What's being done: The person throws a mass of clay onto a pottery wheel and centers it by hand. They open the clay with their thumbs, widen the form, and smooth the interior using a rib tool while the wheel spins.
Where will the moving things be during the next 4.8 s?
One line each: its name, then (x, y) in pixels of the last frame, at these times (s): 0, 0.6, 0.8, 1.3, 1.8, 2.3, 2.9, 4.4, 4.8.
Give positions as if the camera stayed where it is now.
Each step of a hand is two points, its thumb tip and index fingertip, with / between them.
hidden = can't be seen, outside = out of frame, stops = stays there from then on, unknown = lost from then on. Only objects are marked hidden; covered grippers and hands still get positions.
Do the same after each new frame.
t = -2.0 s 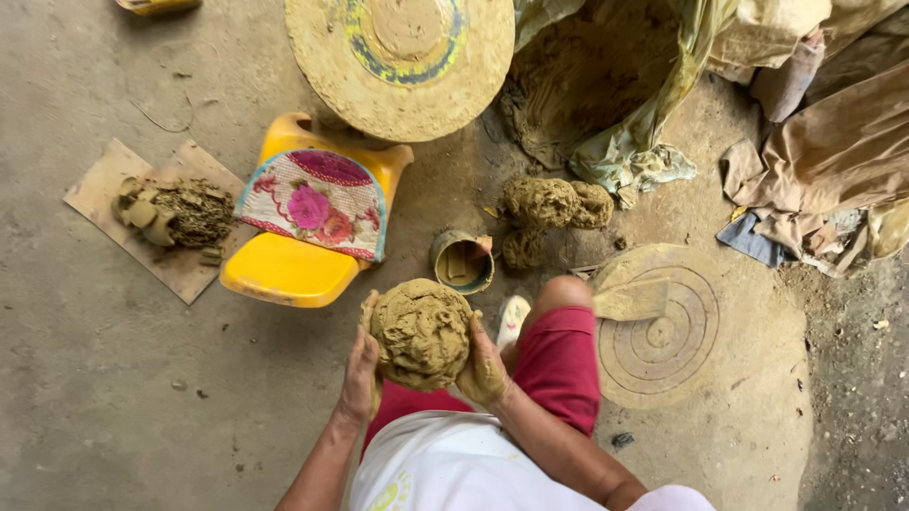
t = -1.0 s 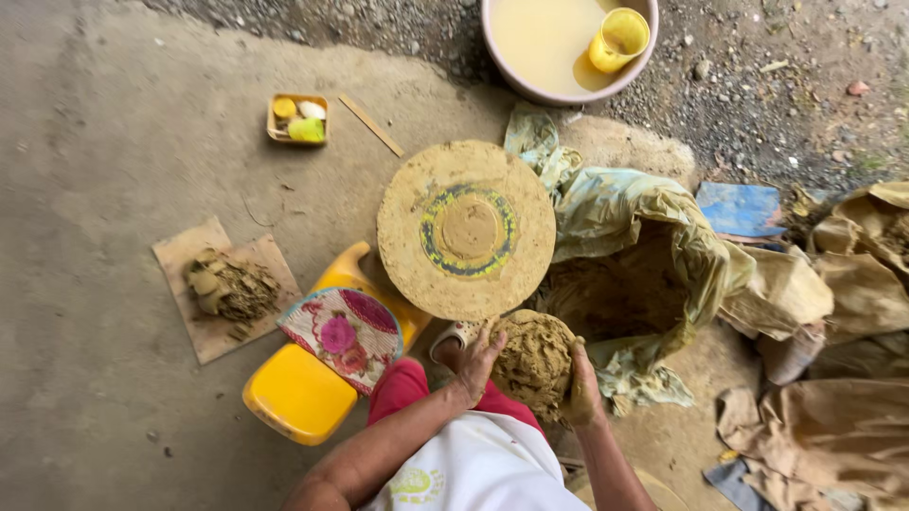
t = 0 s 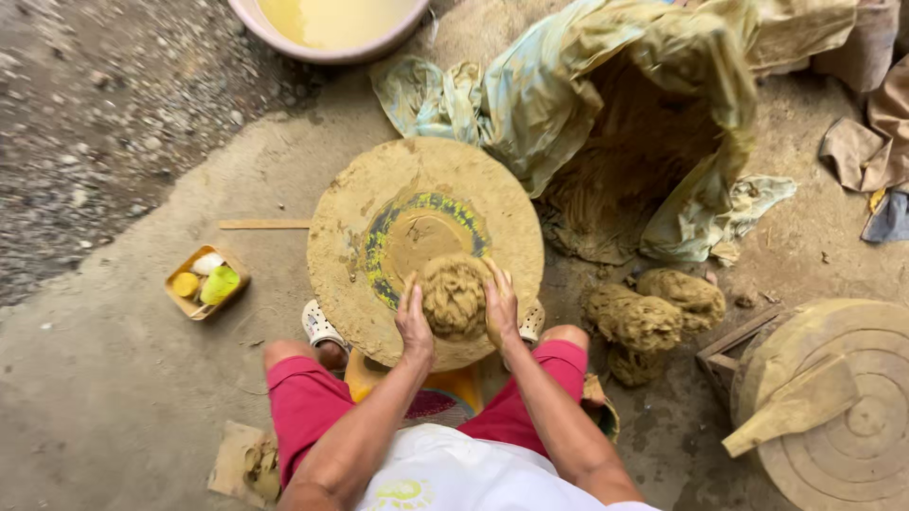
large lump of brown clay: (456, 295) (413, 245) (413, 245) (413, 245) (413, 245) (413, 245) (413, 245) (394, 237) (387, 236)
round pottery wheel with blue and yellow ring: (425, 251) (425, 251) (425, 251) (416, 231) (406, 245) (403, 243) (403, 243) (409, 241) (412, 238)
small yellow plastic chair with patterned mat: (419, 397) (419, 397) (419, 397) (419, 397) (419, 397) (382, 388) (390, 382) (322, 367) (322, 367)
left hand: (415, 288)/(416, 275) (351, 252)/(336, 230) (354, 314)/(335, 282) (373, 328)/(376, 317) (395, 368)/(392, 332) (348, 326)/(337, 322) (400, 365)/(398, 354) (313, 234)/(287, 231) (327, 266)/(311, 268)
right hand: (488, 280)/(486, 260) (472, 235)/(492, 215) (510, 263)/(514, 256) (511, 295)/(514, 287) (483, 278)/(482, 272) (480, 259)/(483, 247) (494, 260)/(498, 252) (396, 230)/(404, 203) (412, 190)/(423, 161)

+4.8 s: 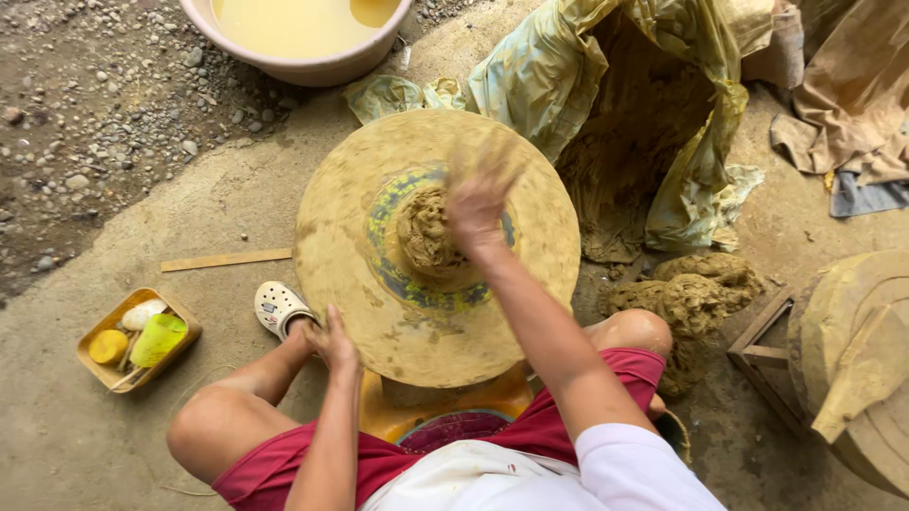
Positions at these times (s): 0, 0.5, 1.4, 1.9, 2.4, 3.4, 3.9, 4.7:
large lump of brown clay: (433, 231) (436, 240) (441, 244) (439, 247) (439, 246) (440, 250) (434, 256) (442, 234)
left hand: (333, 307)/(306, 319) (482, 415)/(487, 413) (483, 426)/(485, 413) (486, 425)/(486, 412) (480, 421)/(479, 408) (345, 307)/(307, 312) (348, 343)/(316, 348) (329, 297)/(301, 289)
right hand: (455, 168)/(464, 127) (455, 178)/(436, 149) (437, 147)/(460, 100) (430, 195)/(443, 155) (417, 182)/(426, 140) (418, 207)/(425, 168) (410, 198)/(423, 163) (459, 220)/(495, 181)

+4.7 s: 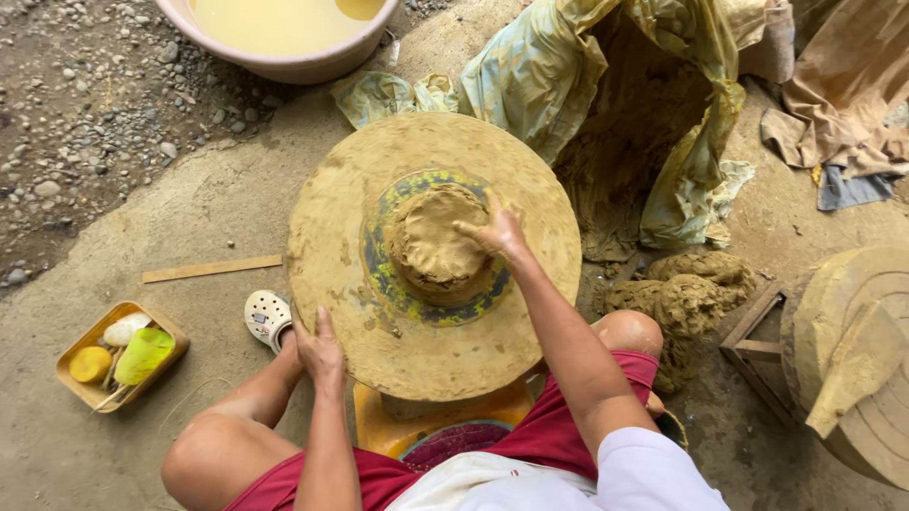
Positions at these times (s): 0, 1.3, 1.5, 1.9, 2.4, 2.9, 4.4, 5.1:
left hand: (323, 308)/(293, 301) (305, 284)/(294, 291) (311, 305)/(308, 311) (339, 335)/(317, 343) (319, 301)/(303, 309) (321, 297)/(308, 309) (318, 292)/(307, 307) (331, 318)/(309, 326)
right hand: (455, 226)/(490, 185) (443, 237)/(481, 186) (448, 234)/(468, 191) (454, 224)/(468, 176) (458, 221)/(450, 220) (461, 227)/(438, 226) (564, 62)/(536, 19) (445, 236)/(470, 194)

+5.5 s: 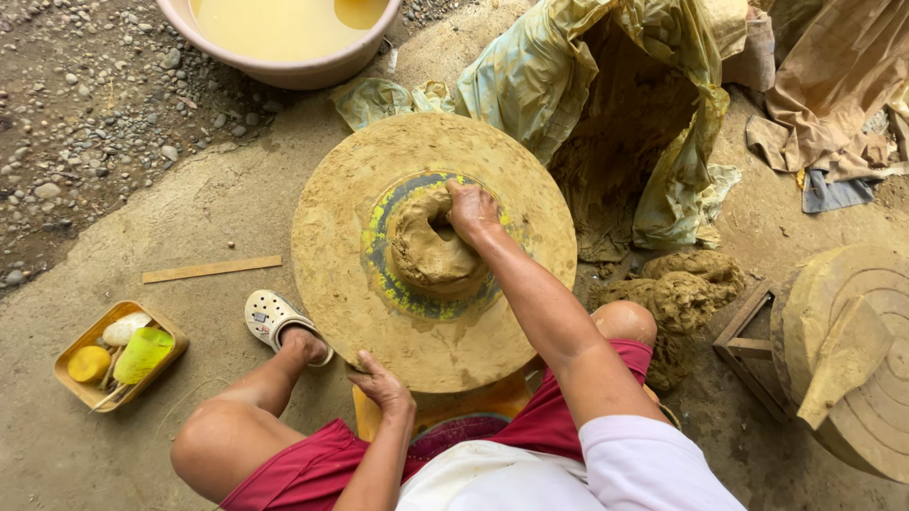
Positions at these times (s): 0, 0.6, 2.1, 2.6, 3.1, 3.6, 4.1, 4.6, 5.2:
left hand: (362, 350)/(349, 354) (336, 334)/(322, 335) (320, 324)/(315, 331) (366, 358)/(359, 361) (345, 357)/(337, 357) (317, 336)/(314, 341) (361, 364)/(355, 363) (339, 359)/(337, 355) (315, 342)/(332, 328)
right hand: (457, 212)/(451, 194) (440, 232)/(467, 192) (437, 237)/(472, 167) (446, 216)/(450, 184) (446, 230)/(457, 183) (438, 239)/(461, 169) (455, 211)/(452, 189) (449, 230)/(457, 178) (437, 228)/(465, 170)

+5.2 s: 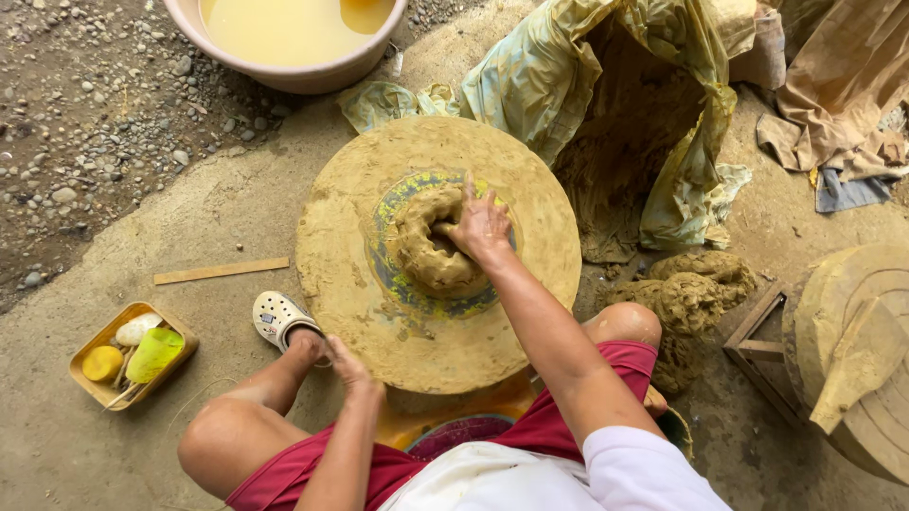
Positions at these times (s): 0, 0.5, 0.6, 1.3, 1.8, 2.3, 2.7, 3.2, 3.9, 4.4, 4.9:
left hand: (320, 338)/(338, 325) (373, 368)/(366, 368) (344, 357)/(335, 354) (401, 349)/(346, 330) (333, 289)/(287, 298) (395, 360)/(366, 365) (371, 361)/(352, 365) (368, 362)/(346, 376) (367, 363)/(343, 370) (305, 265)/(283, 265) (400, 349)/(364, 352)
right hand: (441, 227)/(469, 170) (447, 227)/(443, 168) (442, 234)/(449, 168) (445, 231)/(436, 168) (450, 218)/(446, 156) (457, 236)/(455, 173) (446, 241)/(449, 172) (456, 232)/(447, 170) (451, 231)/(457, 166) (494, 259)/(488, 241) (485, 262)/(481, 239)

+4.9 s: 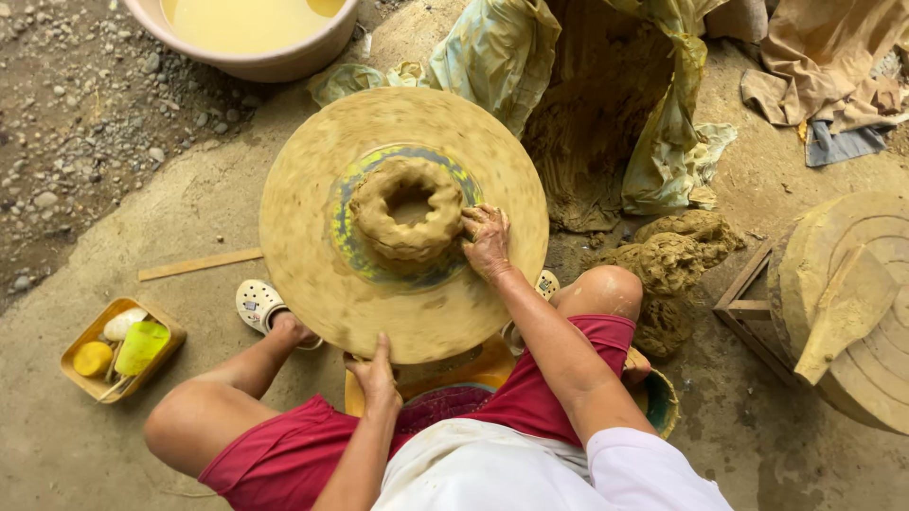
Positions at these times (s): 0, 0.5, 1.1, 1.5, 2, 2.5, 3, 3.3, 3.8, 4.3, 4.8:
left hand: (383, 334)/(350, 340) (283, 281)/(260, 295) (299, 291)/(272, 309) (284, 279)/(268, 289) (331, 311)/(300, 332) (363, 339)/(349, 340) (336, 345)/(316, 349) (336, 344)/(316, 346) (335, 344)/(316, 346) (308, 354)/(291, 350) (291, 370)/(253, 368)
right hand: (463, 243)/(458, 219) (462, 242)/(458, 219) (462, 241)/(460, 218) (463, 246)/(462, 223) (458, 248)/(459, 228) (458, 248)/(461, 228) (459, 248)/(459, 228) (461, 249)/(460, 227) (434, 277)/(448, 260) outside (674, 298)/(696, 302)

